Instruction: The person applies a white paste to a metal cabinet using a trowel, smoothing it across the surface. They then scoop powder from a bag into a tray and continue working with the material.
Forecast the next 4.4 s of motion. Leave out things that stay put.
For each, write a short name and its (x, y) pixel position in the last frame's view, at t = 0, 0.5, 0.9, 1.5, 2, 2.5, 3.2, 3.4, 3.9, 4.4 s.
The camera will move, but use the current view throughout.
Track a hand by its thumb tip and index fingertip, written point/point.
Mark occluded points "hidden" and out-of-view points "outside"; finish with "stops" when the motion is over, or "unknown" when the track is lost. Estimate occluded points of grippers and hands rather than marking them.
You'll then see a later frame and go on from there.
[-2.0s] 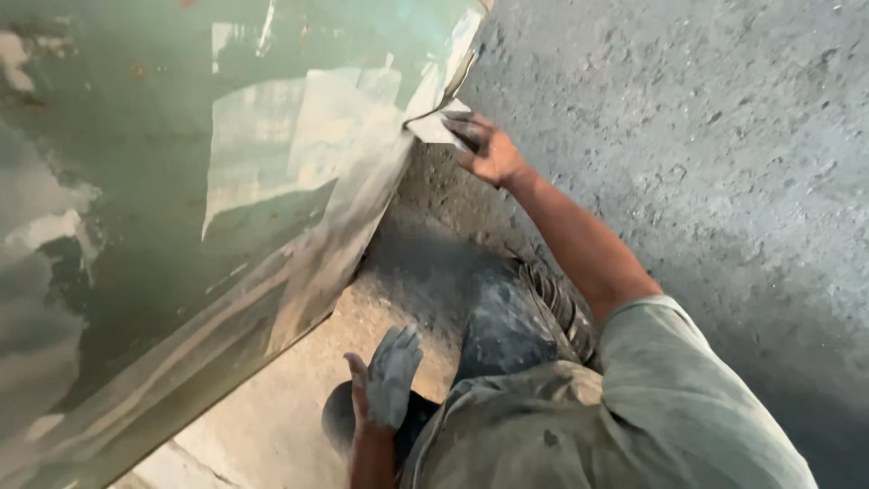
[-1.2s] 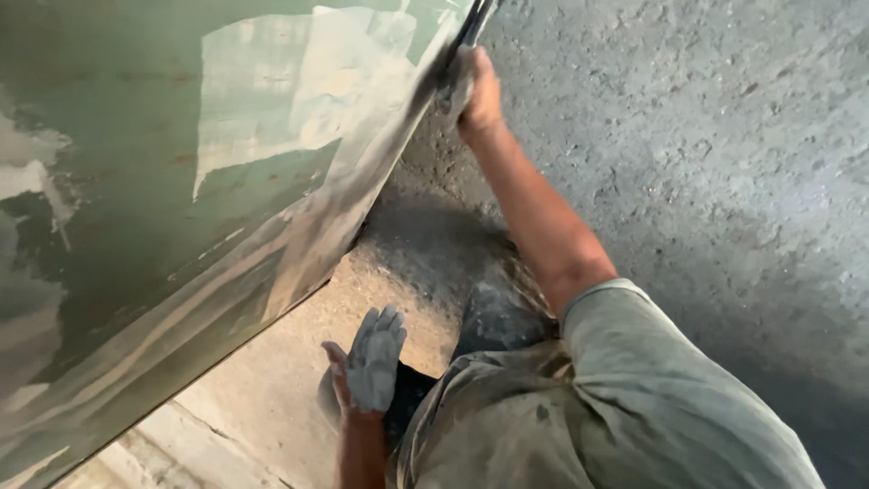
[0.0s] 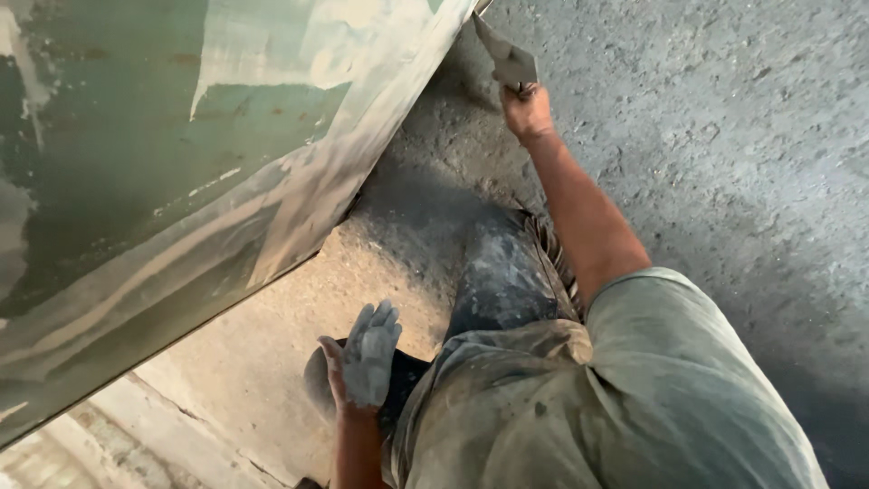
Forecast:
wide T-shaped metal putty scraper: (505, 57) (492, 69) (489, 70) (452, 271) (405, 235) (405, 266) (391, 300) (388, 299) (417, 346) (320, 395)
left hand: (317, 338)/(371, 304) (313, 340)/(366, 305) (312, 341)/(365, 306) (409, 280)/(425, 248) (429, 286)/(424, 270) (422, 303)/(419, 289) (404, 340)/(404, 326) (399, 337)/(398, 322) (380, 384)/(393, 351) (310, 439)/(315, 403)
right hand: (497, 77)/(489, 63) (495, 82)/(495, 77) (481, 99)/(477, 86) (480, 305)/(467, 276) (445, 254)/(426, 232) (448, 51)/outside (432, 95)/(433, 62) (442, 125)/(445, 87) (475, 357)/(416, 326) (372, 384)/(367, 360)

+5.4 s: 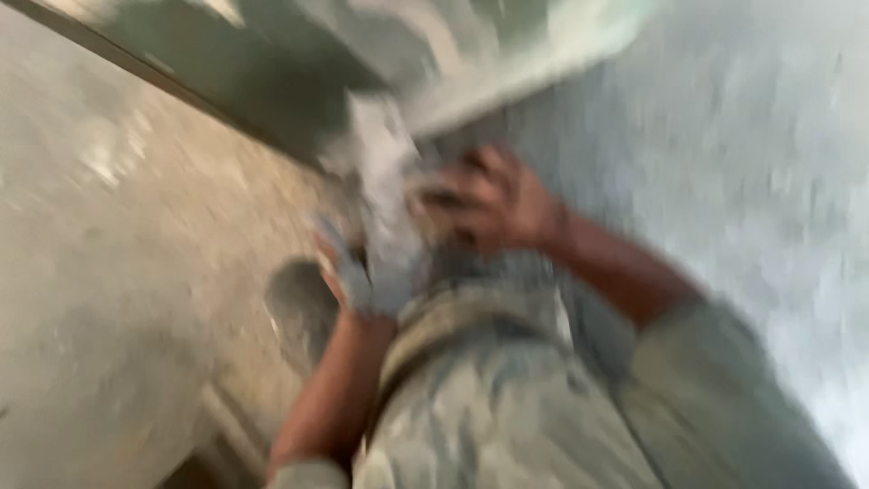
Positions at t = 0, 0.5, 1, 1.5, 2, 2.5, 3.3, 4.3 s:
wide T-shaped metal putty scraper: (387, 183) (436, 236) (498, 210) (426, 294) (481, 286) (476, 184) (673, 417) hidden
left hand: (324, 232)/(376, 192) (256, 152)/(327, 70) (365, 273)/(396, 229) (325, 265)/(349, 194) (287, 216)/(314, 205) (481, 310)/(467, 301) (429, 433)/(409, 383) (693, 266)/(586, 258)
right hand: (448, 224)/(422, 205) (467, 255)/(452, 246) (513, 247)/(498, 225) (464, 294)/(439, 283) (518, 286)/(483, 277) (551, 178)/(491, 164) outside/(720, 335) unknown

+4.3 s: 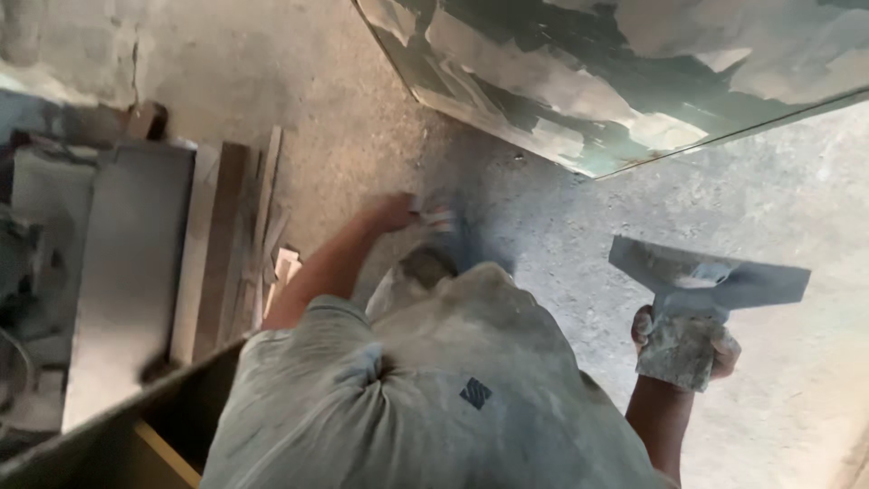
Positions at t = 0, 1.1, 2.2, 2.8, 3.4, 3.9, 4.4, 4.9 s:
wide T-shaped metal putty scraper: (699, 288) outside outside outside outside outside outside outside
left hand: (428, 219)/(418, 201) (696, 242)/(657, 241) outside outside outside outside outside outside
right hand: (723, 333)/(714, 287) outside outside outside outside outside outside outside

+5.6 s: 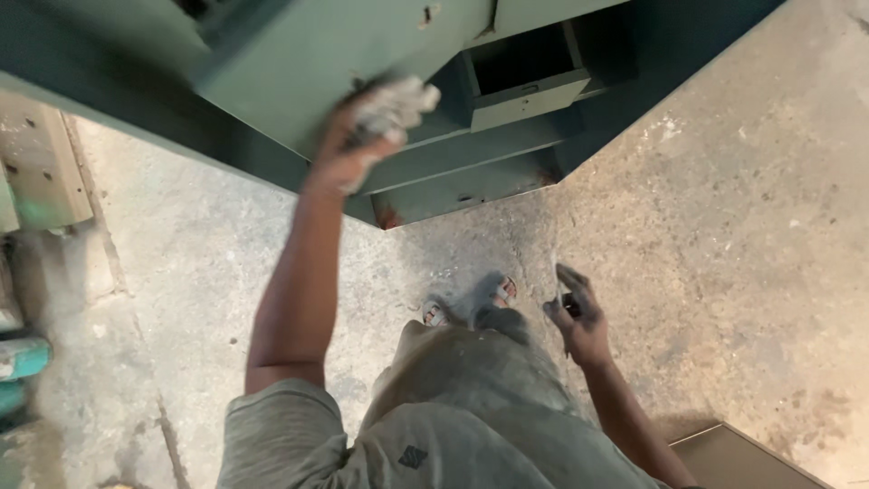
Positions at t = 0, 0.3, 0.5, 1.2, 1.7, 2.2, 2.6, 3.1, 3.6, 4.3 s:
wide T-shaped metal putty scraper: (561, 296) (541, 244) (592, 234) (419, 155) (484, 136) (488, 145) (449, 238) (446, 237) (497, 172) (485, 69)
small green metal locker door: (346, 61) (325, 19) (333, 12) outside outside outside (334, 4) (328, 4) (328, 4) (294, 6)
left hand: (407, 134)/(412, 86) (294, 55)/(337, 33) (298, 79)/(343, 50) (305, 115)/(357, 92) (308, 107)/(347, 88) (317, 114)/(358, 86) (325, 99)/(380, 87) (397, 133)/(451, 110) (396, 140)/(417, 128) (353, 62)/(373, 63)
right hand: (549, 306)/(558, 271) (538, 275)/(540, 242) (559, 246)/(552, 226) (437, 121)/(445, 100) (454, 114)/(472, 108) (451, 104)/(457, 100) (438, 230)/(442, 206) (431, 258)/(451, 229) (470, 211)/(488, 181) (467, 117)/(474, 83)

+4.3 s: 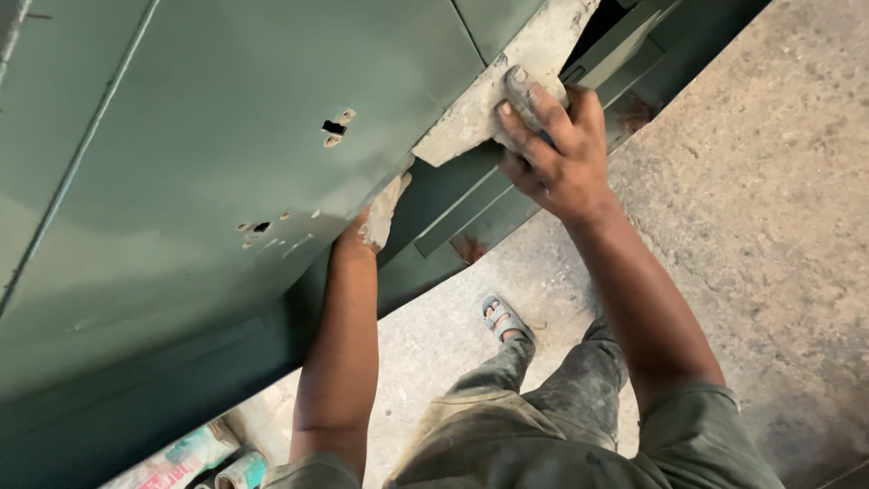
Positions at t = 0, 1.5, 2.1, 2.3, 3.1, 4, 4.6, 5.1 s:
wide T-shaped metal putty scraper: (509, 82) (537, 101) (518, 62) (538, 100) (601, 194) (579, 138) (508, 225) (622, 266)
small green metal locker door: (265, 143) (278, 138) (280, 148) (282, 147) (302, 141) (248, 133) (214, 149) (150, 151)
left hand: (356, 152)/(378, 133) (325, 140)/(338, 119) (326, 148)/(336, 127) (328, 142)/(339, 122) (440, 231)/(456, 179) (352, 263)/(355, 168) (337, 272)/(361, 171) (551, 239)/(571, 209)
right hand: (514, 150)/(504, 113) (543, 180)/(527, 142) (508, 123)/(503, 98) (523, 159)/(524, 118) (580, 247)/(591, 175) (562, 210)/(557, 138) (504, 271)/(498, 214) (663, 287)/(623, 261)

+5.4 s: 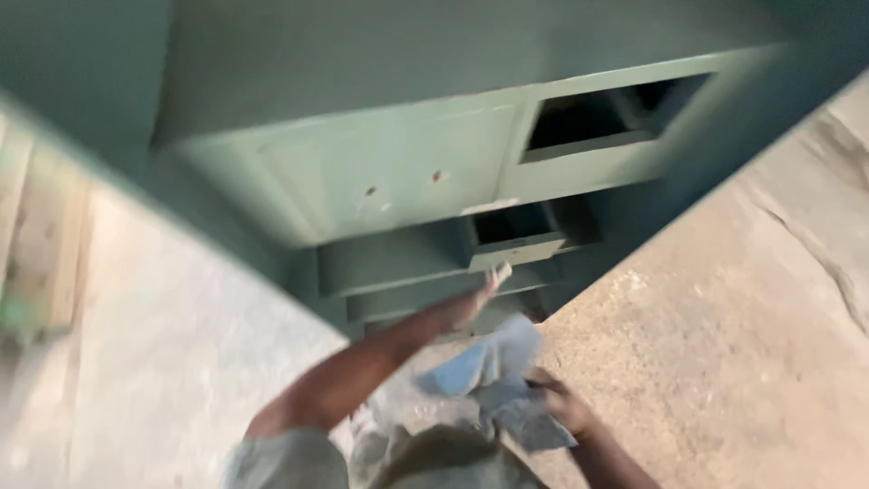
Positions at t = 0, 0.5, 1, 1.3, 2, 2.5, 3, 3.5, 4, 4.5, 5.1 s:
wide T-shaped metal putty scraper: (496, 380) (492, 304) (423, 376) (472, 351) (444, 238) (448, 196) (450, 213) (393, 181) (415, 170) (408, 229) (431, 213)
left hand: (488, 279)/(508, 268) (447, 266)/(509, 264) (351, 263)/(415, 238) (352, 300)/(396, 263) (255, 185)/(334, 172) (237, 181)/(318, 176) (233, 168)/(304, 156) (257, 162)/(311, 148) (258, 175)/(267, 144) (287, 155)/(306, 143) (266, 146)/(293, 139)
right hand: (528, 406)/(501, 376) (514, 350)/(503, 340) (461, 367)/(441, 358) (463, 368)/(459, 334) (437, 285)/(446, 244) (426, 242)/(442, 211) (435, 256)/(446, 217) (418, 222)/(400, 203) (399, 214)/(395, 173) (394, 273)/(393, 235) (417, 256)/(419, 217)

